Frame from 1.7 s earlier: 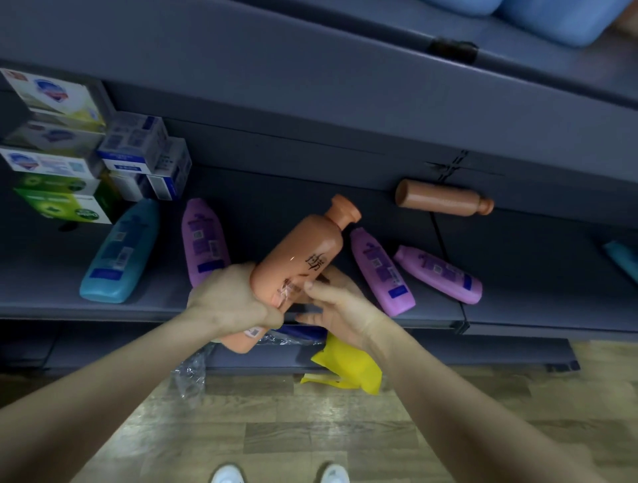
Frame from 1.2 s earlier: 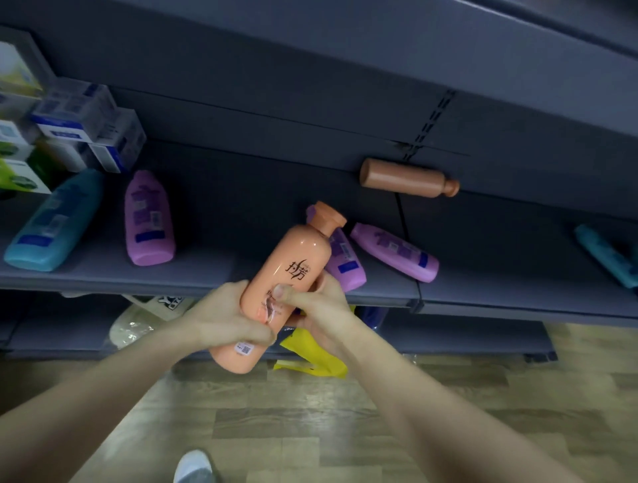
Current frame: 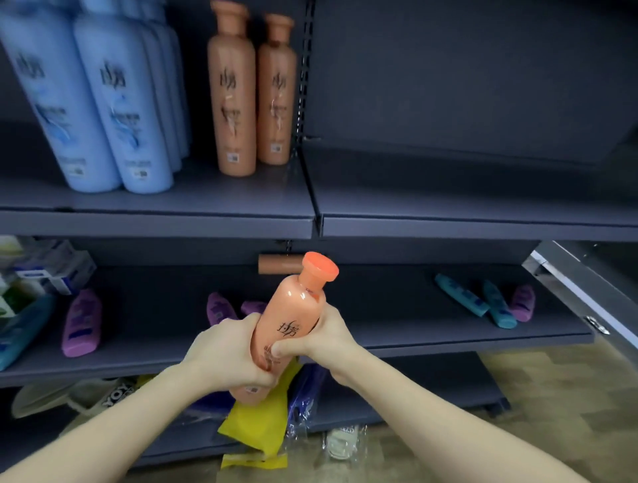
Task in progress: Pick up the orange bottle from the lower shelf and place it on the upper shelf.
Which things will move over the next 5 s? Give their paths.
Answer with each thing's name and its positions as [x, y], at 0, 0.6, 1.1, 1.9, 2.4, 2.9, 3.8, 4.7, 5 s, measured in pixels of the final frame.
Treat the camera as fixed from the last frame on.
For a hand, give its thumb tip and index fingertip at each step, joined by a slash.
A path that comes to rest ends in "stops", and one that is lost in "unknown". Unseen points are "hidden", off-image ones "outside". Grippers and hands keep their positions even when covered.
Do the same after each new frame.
orange shampoo bottle: [284, 329] [295, 217] [313, 128] [326, 124] [307, 108] [293, 116] [277, 107] stops
left hand: [274, 381]/[265, 342] [288, 276]/[280, 240] [320, 199]/[306, 165] [334, 183]/[327, 156] [290, 161]/[267, 132] [259, 179]/[242, 148] [255, 177]/[242, 154] [264, 190]/[250, 169] [274, 209]/[257, 187]
right hand: [273, 355]/[284, 313] [290, 242]/[298, 202] [298, 146]/[311, 80] [296, 159]/[323, 125] [286, 132]/[310, 110] [275, 136]/[299, 119] [266, 133]/[279, 109] [282, 192]/[299, 191] [292, 212]/[309, 205]

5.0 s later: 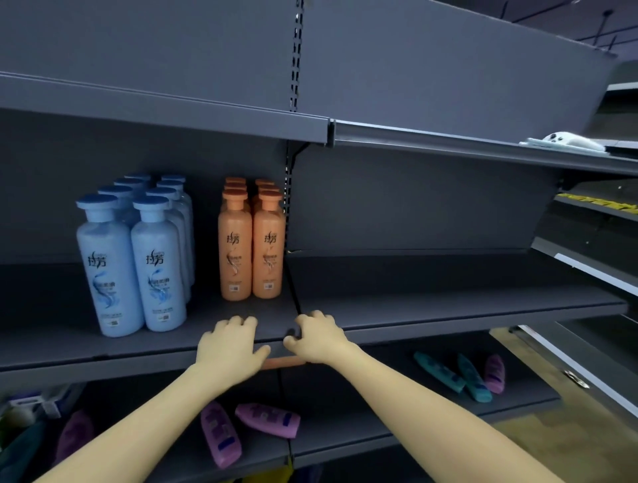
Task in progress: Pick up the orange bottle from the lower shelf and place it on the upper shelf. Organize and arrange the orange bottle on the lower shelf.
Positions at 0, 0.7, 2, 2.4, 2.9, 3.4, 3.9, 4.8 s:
left hand: [271, 337]/[257, 316] [317, 412]/[298, 374] [347, 406]/[337, 382] [367, 400]/[354, 378] [392, 401]/[372, 381] [375, 430]/[350, 414] [347, 452]/[323, 437] [324, 447]/[309, 429]
right hand: [286, 336]/[297, 324] [336, 415]/[346, 388] [357, 407]/[369, 393] [380, 402]/[386, 383] [400, 403]/[397, 383] [386, 427]/[377, 406] [360, 443]/[354, 423] [334, 445]/[326, 422]

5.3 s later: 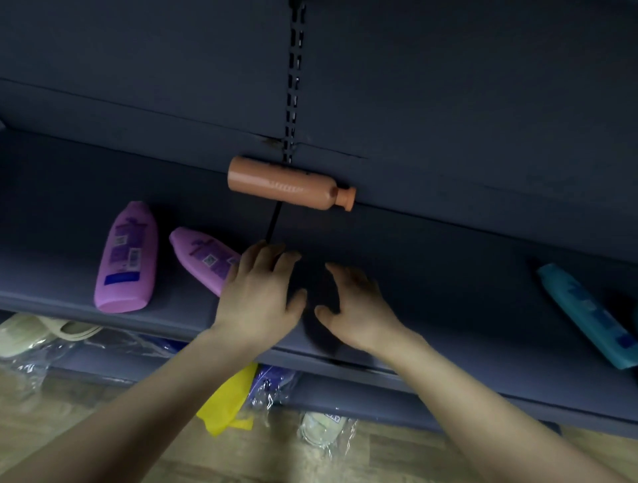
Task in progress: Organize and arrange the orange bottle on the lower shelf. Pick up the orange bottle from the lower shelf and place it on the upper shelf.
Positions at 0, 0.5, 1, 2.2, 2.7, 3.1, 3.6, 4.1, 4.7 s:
orange shampoo bottle: [289, 185] [289, 185] [284, 185] [293, 209] [327, 231] [356, 260] [406, 299] [446, 320] [449, 321]
left hand: [300, 297]/[288, 275] [290, 240]/[282, 203] [291, 218]/[282, 185] [292, 253]/[285, 220] [313, 279]/[303, 230] [286, 342]/[295, 275] [313, 299]/[361, 242] [333, 322]/[368, 275] [380, 362]/[371, 313]
right hand: [313, 302]/[324, 255] [318, 239]/[327, 206] [322, 200]/[325, 166] [326, 243]/[340, 235] [339, 268]/[344, 281] [381, 297]/[371, 318] [445, 329]/[432, 360] [499, 319]/[488, 376] [485, 299]/[478, 320]

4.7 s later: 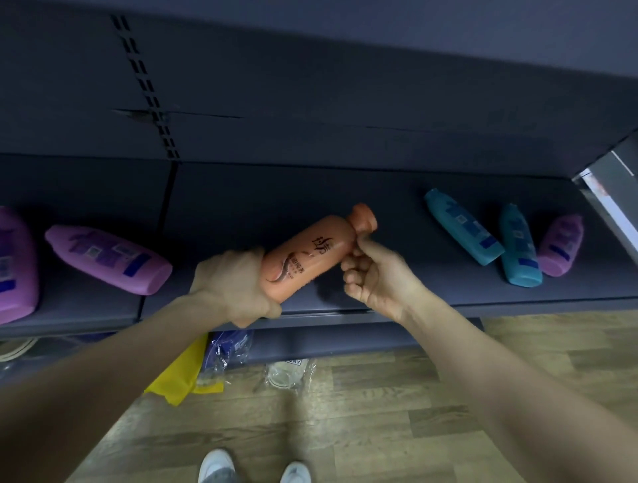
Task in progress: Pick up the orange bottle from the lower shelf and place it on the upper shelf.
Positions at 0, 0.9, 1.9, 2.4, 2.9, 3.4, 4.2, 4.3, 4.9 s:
orange shampoo bottle: [302, 261] [247, 270] hidden hidden hidden hidden hidden hidden hidden
left hand: [275, 308]/[264, 267] [275, 327]/[245, 295] outside unknown
right hand: [351, 234]/[346, 253] [231, 294]/[259, 265] outside unknown

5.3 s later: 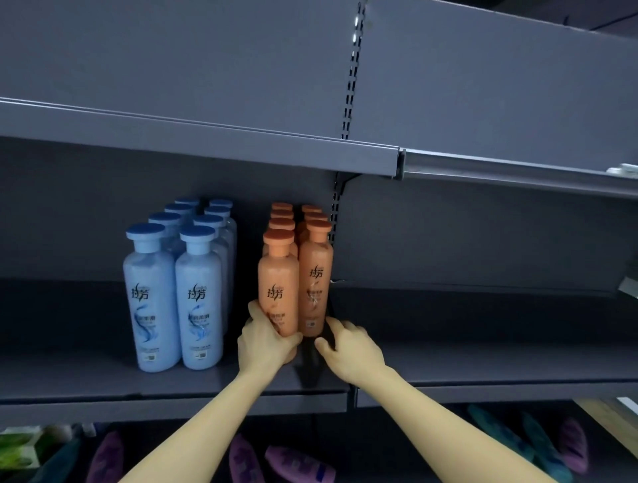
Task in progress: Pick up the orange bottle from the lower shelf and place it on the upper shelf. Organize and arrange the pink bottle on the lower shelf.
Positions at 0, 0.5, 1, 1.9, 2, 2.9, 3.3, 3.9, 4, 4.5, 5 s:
left hand: [302, 332]/[262, 307] [300, 337]/[265, 308] [299, 337]/[260, 309] [297, 343]/[258, 305] [293, 347]/[259, 310] [298, 421]/[268, 392] outside outside outside outside outside
right hand: [317, 335]/[324, 319] [318, 345]/[326, 325] [313, 343]/[324, 324] [315, 351]/[326, 332] [314, 354]/[324, 333] [356, 419]/[358, 389] outside/[370, 474] outside outside outside outside

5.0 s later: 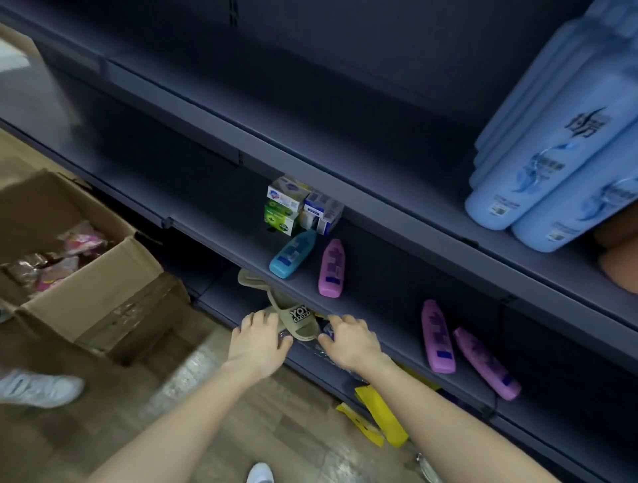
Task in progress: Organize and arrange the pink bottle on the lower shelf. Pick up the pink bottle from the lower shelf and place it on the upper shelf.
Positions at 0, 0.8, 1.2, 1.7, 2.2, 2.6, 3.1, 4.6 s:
pink shampoo bottle: [332, 268] [332, 268] [332, 268] [330, 266] [336, 272] [325, 292] [307, 279] outside
left hand: [291, 331]/[277, 313] [302, 311]/[291, 299] [324, 301]/[319, 280] [318, 301]/[324, 285] [326, 291]/[333, 288] [339, 287]/[340, 296] [326, 290]/[314, 280] outside
right hand: [319, 332]/[328, 315] [322, 309]/[330, 301] [335, 290]/[341, 286] [327, 279]/[344, 282] [336, 290]/[349, 288] [336, 331]/[342, 298] [331, 319]/[338, 307] [574, 283]/[598, 220]

